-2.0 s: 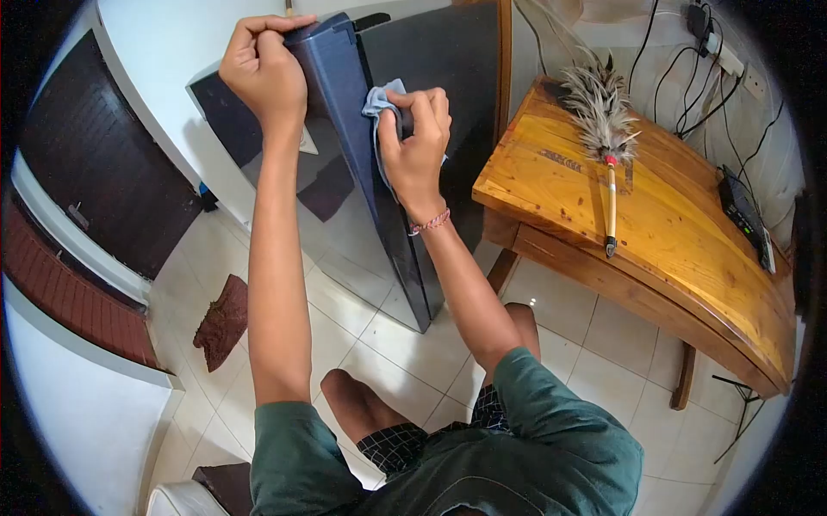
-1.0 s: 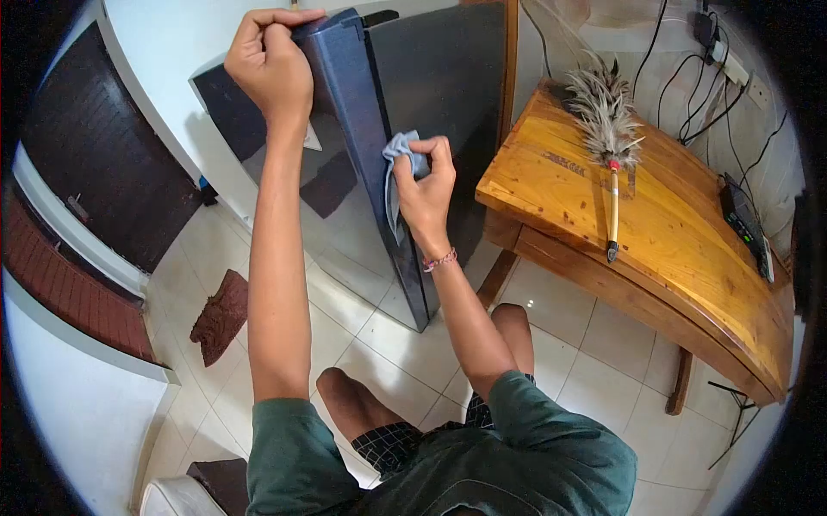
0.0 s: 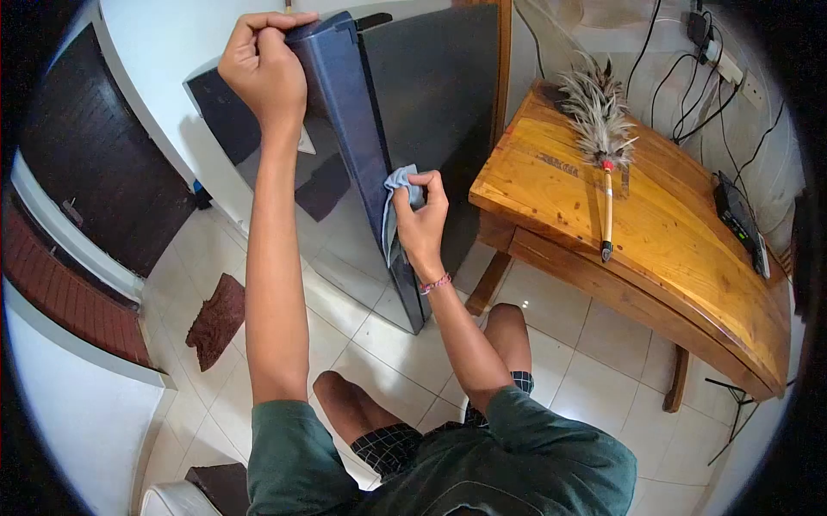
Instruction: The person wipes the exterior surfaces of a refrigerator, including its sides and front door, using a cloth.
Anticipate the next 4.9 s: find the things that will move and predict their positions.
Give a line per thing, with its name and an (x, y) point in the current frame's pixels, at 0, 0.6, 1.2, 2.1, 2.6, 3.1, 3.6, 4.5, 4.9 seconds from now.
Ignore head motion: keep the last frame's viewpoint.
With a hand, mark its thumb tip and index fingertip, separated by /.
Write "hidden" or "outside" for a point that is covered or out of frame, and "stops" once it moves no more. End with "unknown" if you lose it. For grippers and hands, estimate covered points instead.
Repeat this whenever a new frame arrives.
light blue cloth: (401, 188) (389, 127) (388, 94) (408, 155) (440, 199) (433, 209) (440, 275) (439, 290) (448, 193)
left hand: (268, 28)/(293, 20) (268, 30)/(287, 22) (270, 29)/(289, 21) (268, 30)/(285, 23) (270, 31)/(287, 20) (268, 31)/(282, 19) (260, 34)/(274, 24) (220, 44)/(226, 36) (275, 36)/(276, 33)
right hand: (400, 188)/(408, 186) (390, 131)/(399, 125) (398, 85)/(406, 85) (413, 154)/(417, 158) (443, 201)/(445, 204) (434, 211)/(433, 207) (434, 265)/(439, 260) (428, 292)/(431, 292) (442, 211)/(440, 205)

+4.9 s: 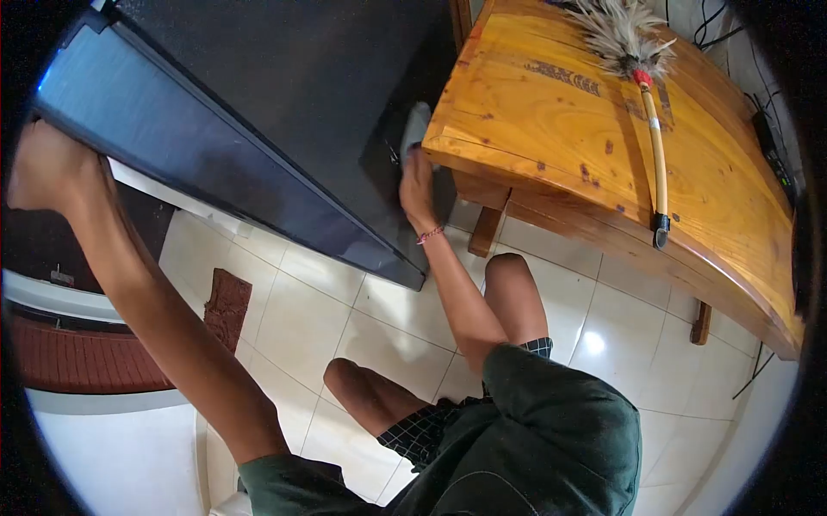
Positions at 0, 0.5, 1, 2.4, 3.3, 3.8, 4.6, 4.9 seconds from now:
light blue cloth: (415, 130) (417, 175) (346, 247) (349, 239) (399, 275) (354, 259) (416, 285) (416, 290)
right hand: (410, 156)/(408, 146) (411, 181)/(417, 168) (338, 269)/(336, 234) (343, 264)/(348, 263) (393, 282)/(395, 284) (355, 271)/(358, 277) (419, 281)/(418, 283) (420, 280)/(420, 283)

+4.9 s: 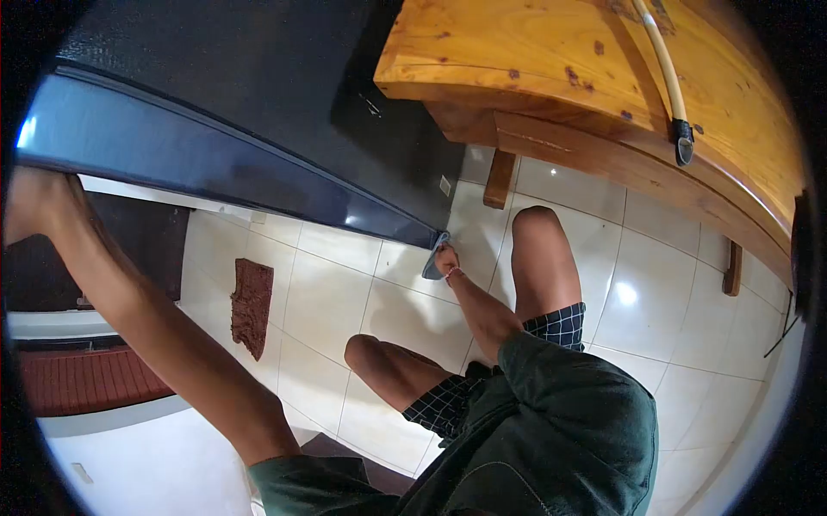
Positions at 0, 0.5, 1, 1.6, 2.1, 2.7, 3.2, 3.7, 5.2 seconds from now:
light blue cloth: (435, 254) (385, 251) (181, 173) hidden (60, 292) (158, 303) (176, 315) (185, 319) (348, 341)
right hand: (438, 243)/(439, 246) (390, 241)/(393, 245) (183, 176)/(167, 141) unknown

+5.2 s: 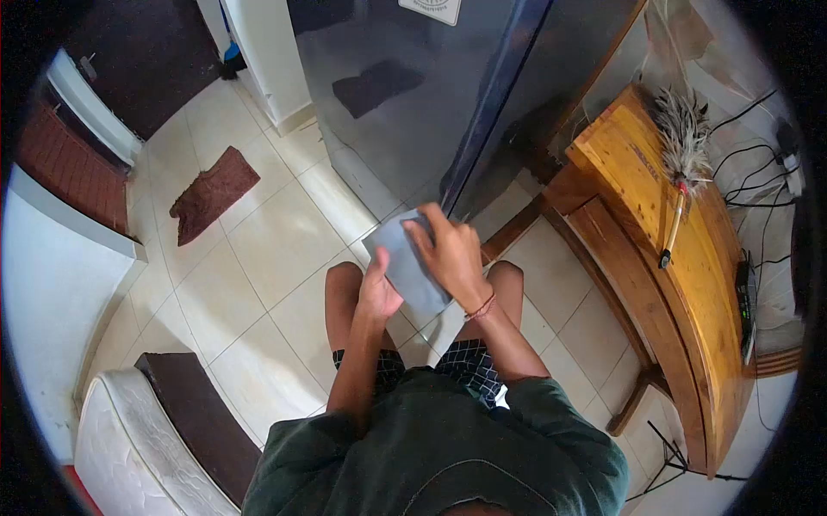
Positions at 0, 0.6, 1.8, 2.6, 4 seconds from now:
light blue cloth: (406, 258) (404, 260) outside outside (446, 73)
left hand: (367, 241)/(409, 224) (367, 244)/(400, 234) outside (495, 1)/outside (481, 96)/(457, 41)
right hand: (412, 224)/(422, 216) (418, 254)/(420, 241) outside stops

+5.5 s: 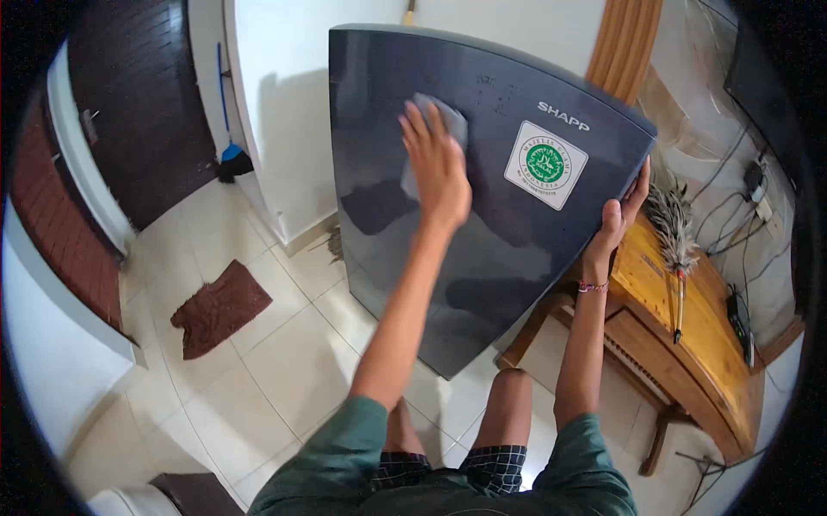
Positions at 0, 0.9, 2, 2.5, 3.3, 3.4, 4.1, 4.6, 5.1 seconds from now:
light blue cloth: (437, 139) (456, 129) (368, 45) (349, 130) (458, 130) (403, 98) (347, 187) (341, 154) (399, 104)
left hand: (456, 139)/(427, 103) (481, 132)/(451, 93) (380, 35)/(366, 11) (347, 111)/(329, 102) (483, 155)/(473, 104) (422, 109)/(402, 70) (340, 166)/(332, 163) (345, 144)/(331, 136) (405, 96)/(386, 71)
right hand: (615, 196)/(643, 154) (589, 193)/(642, 164) stops

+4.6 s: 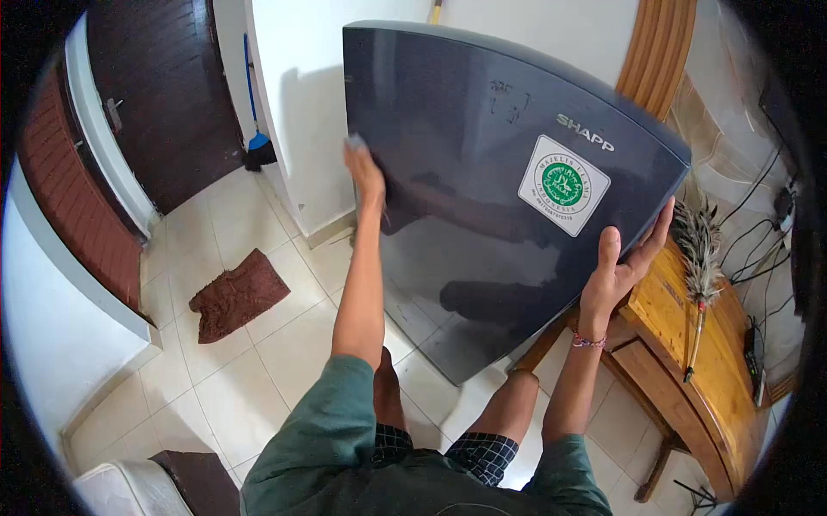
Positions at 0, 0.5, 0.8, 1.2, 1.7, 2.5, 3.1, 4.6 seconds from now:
light blue cloth: (358, 155) (411, 109) (405, 125) (386, 118) (415, 180) (426, 215) (451, 208) (588, 241)
left hand: (361, 145)/(349, 135) (416, 100)/(397, 72) (413, 115)/(388, 83) (378, 90)/(358, 73) (400, 155)/(380, 140) (416, 183)/(391, 172) (453, 191)/(421, 164) (626, 277)/(624, 213)

